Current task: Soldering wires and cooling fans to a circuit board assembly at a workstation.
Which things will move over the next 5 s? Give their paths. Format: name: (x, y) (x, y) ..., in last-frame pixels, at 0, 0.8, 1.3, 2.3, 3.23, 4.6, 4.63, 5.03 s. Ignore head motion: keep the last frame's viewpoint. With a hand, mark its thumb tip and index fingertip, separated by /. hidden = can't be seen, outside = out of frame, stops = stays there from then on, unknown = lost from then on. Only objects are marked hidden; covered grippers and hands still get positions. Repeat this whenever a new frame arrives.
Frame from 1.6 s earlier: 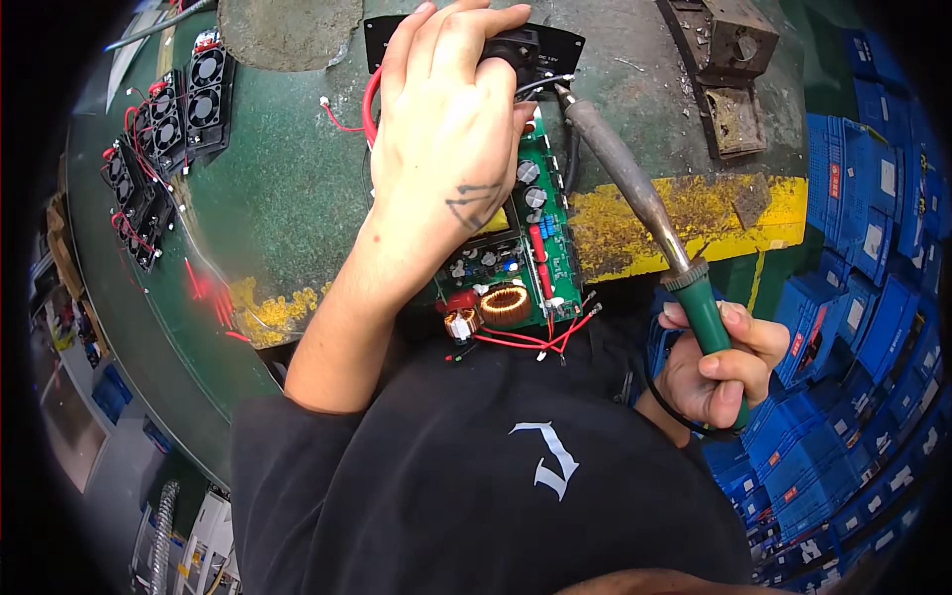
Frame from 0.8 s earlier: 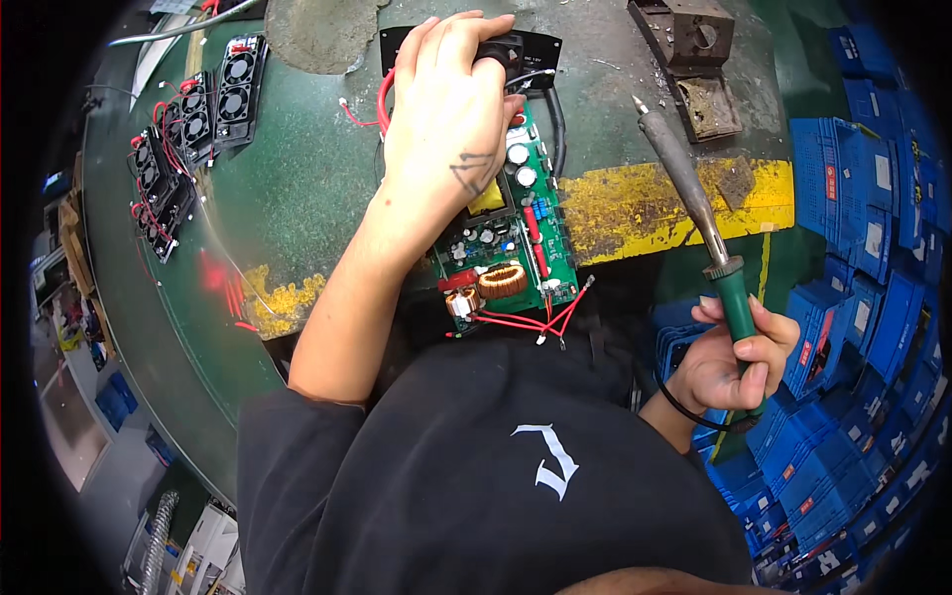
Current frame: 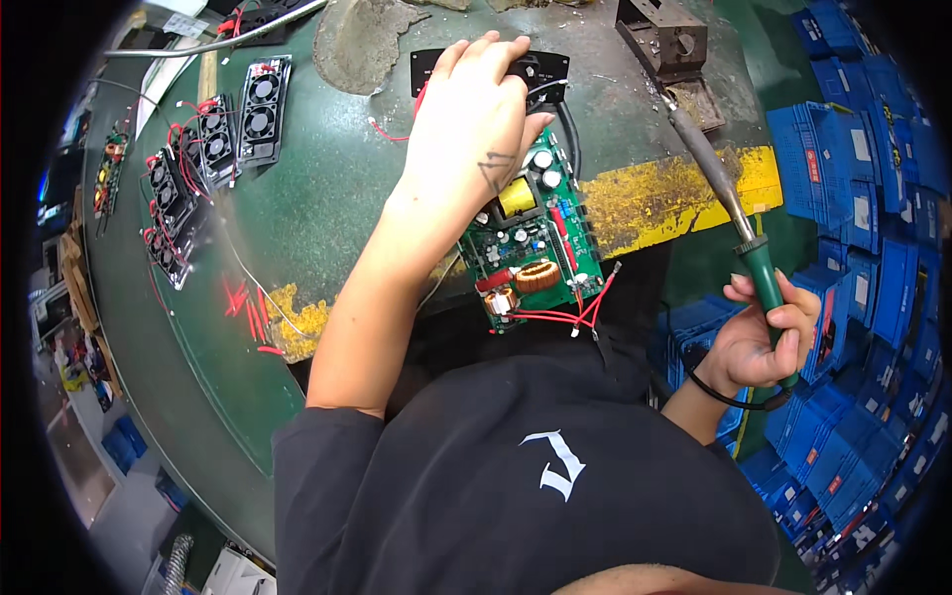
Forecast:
green-handled soldering iron: (739, 220) (756, 156) (755, 206) (725, 215) (664, 181) stops
left hand: (531, 113)/(511, 94) (503, 96)/(509, 77) (508, 102)/(533, 73) (530, 112)/(518, 109) (521, 114)/(516, 114) (529, 125)/(519, 119) stops
right hand: (796, 331)/(772, 310) (833, 283)/(803, 252) (820, 325)/(794, 299) (798, 311)/(771, 293) (766, 240)/(731, 242) (768, 246)/(730, 250) stops

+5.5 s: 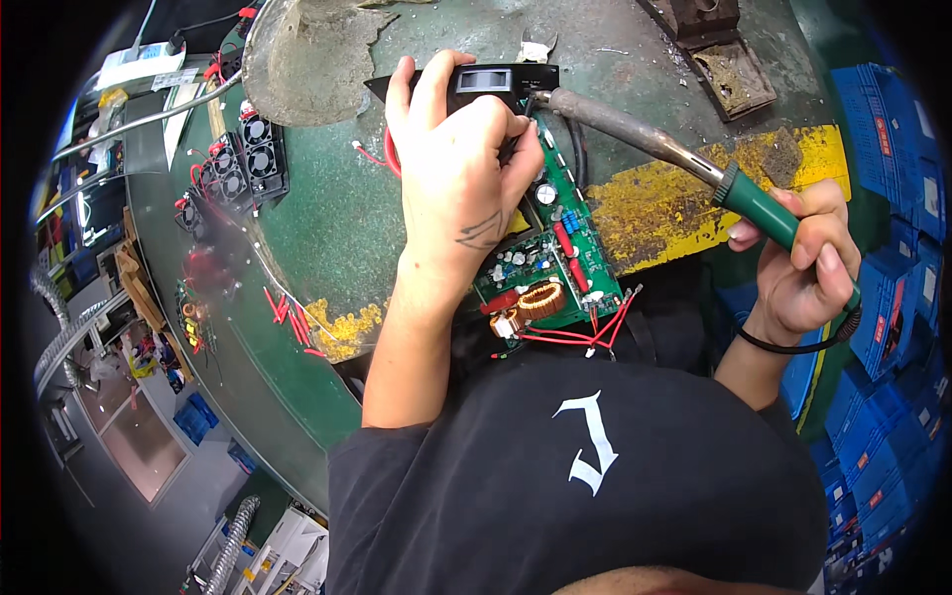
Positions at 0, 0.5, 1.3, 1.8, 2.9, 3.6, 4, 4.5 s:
green-handled soldering iron: (702, 170) (698, 168) (746, 193) (781, 195) (834, 225) (703, 173) stops
left hand: (532, 132)/(516, 127) (533, 129)/(513, 126) (530, 128)/(509, 125) (527, 127)/(507, 123) (520, 116)/(506, 114) (523, 123)/(507, 126) stops
right hand: (833, 248)/(799, 263) (829, 246)/(784, 243) (851, 293)/(817, 290) (867, 303)/(839, 298) (885, 350)/(863, 328) (827, 256)/(787, 251) (831, 255)/(794, 256) (831, 259)/(795, 261)

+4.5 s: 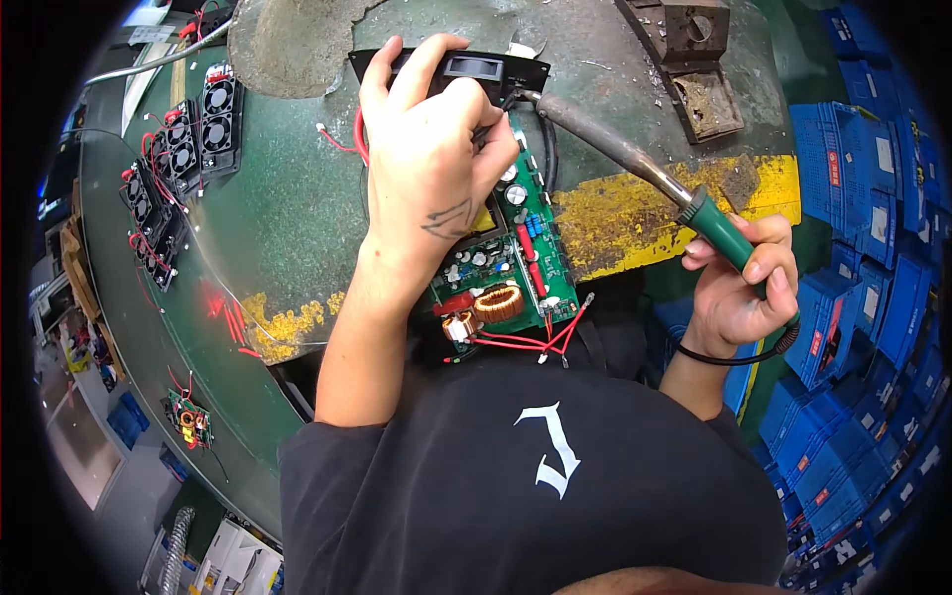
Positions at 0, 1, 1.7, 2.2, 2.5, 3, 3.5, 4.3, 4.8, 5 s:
green-handled soldering iron: (672, 187) (653, 214) (653, 214) (653, 212) (662, 204) (666, 205) (721, 223) (736, 221) stops
right hand: (786, 274)/(750, 275) (754, 357)/(707, 316) (746, 333)/(714, 316) (750, 326)/(717, 312) (771, 310)/(731, 302) (770, 315)/(731, 304) (805, 339)/(770, 325) (810, 337)/(779, 320) stops

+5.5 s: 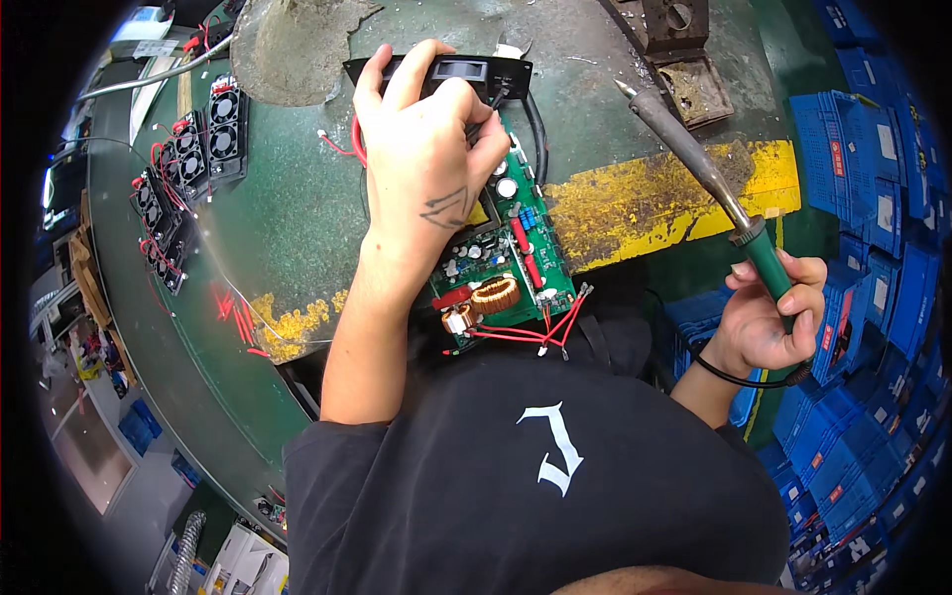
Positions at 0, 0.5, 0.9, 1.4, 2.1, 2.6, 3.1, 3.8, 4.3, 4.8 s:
green-handled soldering iron: (732, 207) (744, 207) (753, 207) (776, 145) (719, 86) (448, 80) (456, 96) (690, 120) (776, 250) (768, 232)
green circuit board with black fan panel: (488, 220) (488, 219) (492, 225) (463, 260) (224, 485) (258, 495) (258, 495) hidden hidden hidden
green circuit board with black fan panel: (275, 512) (275, 512) (275, 512) (275, 512) (275, 512) (275, 512) (330, 547) (242, 562) (138, 344) (290, 350)
left hand: (490, 118)/(474, 115) (490, 120)/(473, 120) (480, 132)/(475, 120) (356, 244)/(326, 258) (191, 488)/(194, 485) (278, 518)/(290, 527) (329, 548)/(333, 551) outside/(235, 583) (139, 544)/(75, 422) (277, 462)/(250, 364)

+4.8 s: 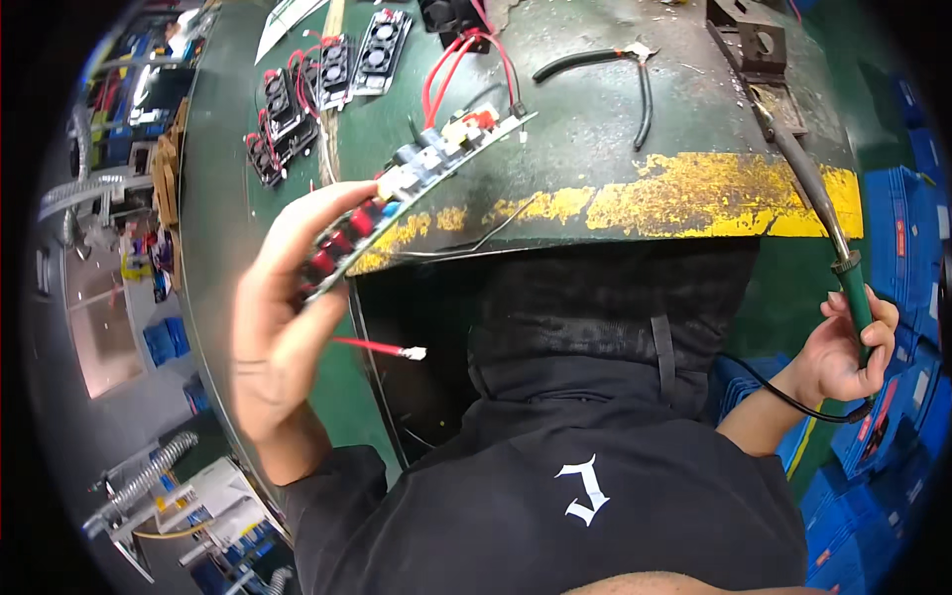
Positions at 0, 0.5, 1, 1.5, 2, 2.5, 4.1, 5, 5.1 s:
green-handled soldering iron: (836, 238) (816, 213) (824, 208) (817, 187) (819, 195) (826, 226) (847, 194) (820, 100) (819, 105)
green circuit board with black fan panel: (409, 193) (515, 205) (538, 237) (530, 226) (524, 213) (469, 174) stops
black-handled cutting pliers: (620, 74) (620, 74) (620, 74) (620, 74) (620, 74) (620, 74) (269, 213) (286, 197) (286, 197)
long silver solder wire: (416, 254) (416, 254) (416, 254) (416, 254) (416, 254) (416, 254) (416, 254) (364, 269) (363, 271)
left hand: (333, 304)/(361, 192) (475, 299)/(496, 236) (504, 320)/(538, 294) (466, 326)/(509, 266) (463, 289)/(490, 258) (565, 207)/(565, 167) (278, 234)/(267, 228) (383, 299)/(366, 276) (381, 301)/(364, 281)
right hand: (879, 357)/(860, 333) (877, 328)/(855, 311) (884, 327)/(859, 314) (888, 307)/(861, 289) (885, 307)/(860, 289) (880, 336)/(857, 318) (905, 318)/(888, 297) (921, 237)/(888, 201) (920, 237)/(885, 202)

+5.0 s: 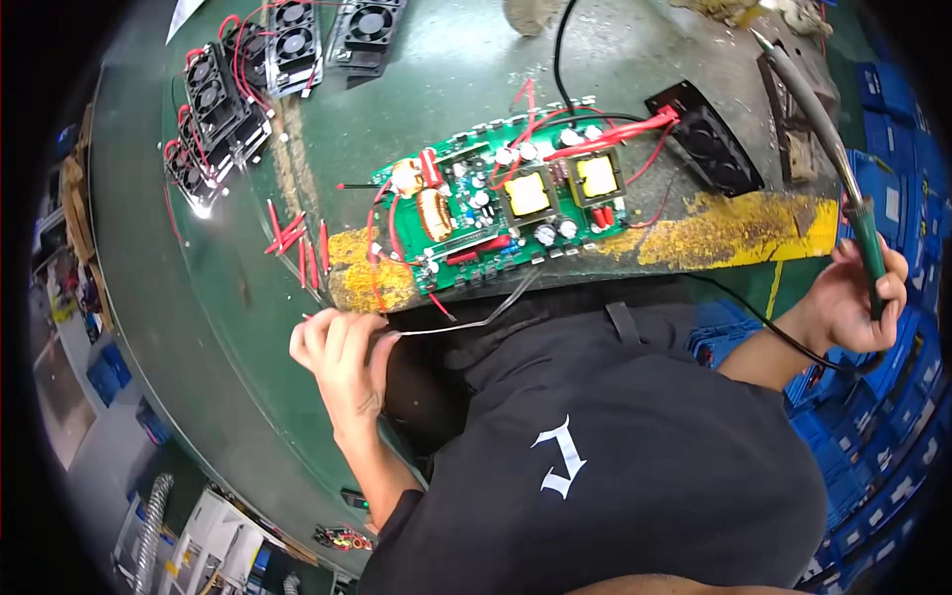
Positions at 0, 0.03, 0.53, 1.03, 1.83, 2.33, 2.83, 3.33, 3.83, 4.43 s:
green-handled soldering iron: (849, 181) (848, 185) (828, 270) (790, 288) (816, 290) (801, 245) (777, 208) (798, 234) (803, 301) (771, 273)
long silver solder wire: (402, 333) (403, 338) (575, 349) (692, 319) (643, 323) (702, 336) (689, 314) (694, 329) (732, 296) (690, 277)
left hand: (396, 338)/(376, 320) (396, 341)/(378, 327) (629, 352)/(632, 338) (633, 293)/(680, 268) (686, 345)/(690, 329) (769, 364)/(764, 331) (758, 317)/(742, 302) (740, 333)/(752, 281) (665, 271)/(720, 237) (637, 260)/(689, 224)
right hand: (893, 311)/(879, 285) (892, 311)/(877, 284) (853, 374)/(841, 359) (835, 357)/(825, 345) (840, 370)/(836, 355) (735, 338)/(770, 357) (792, 346)/(786, 330) (793, 295)/(782, 263) (815, 335)/(831, 319) (786, 310)/(802, 289)

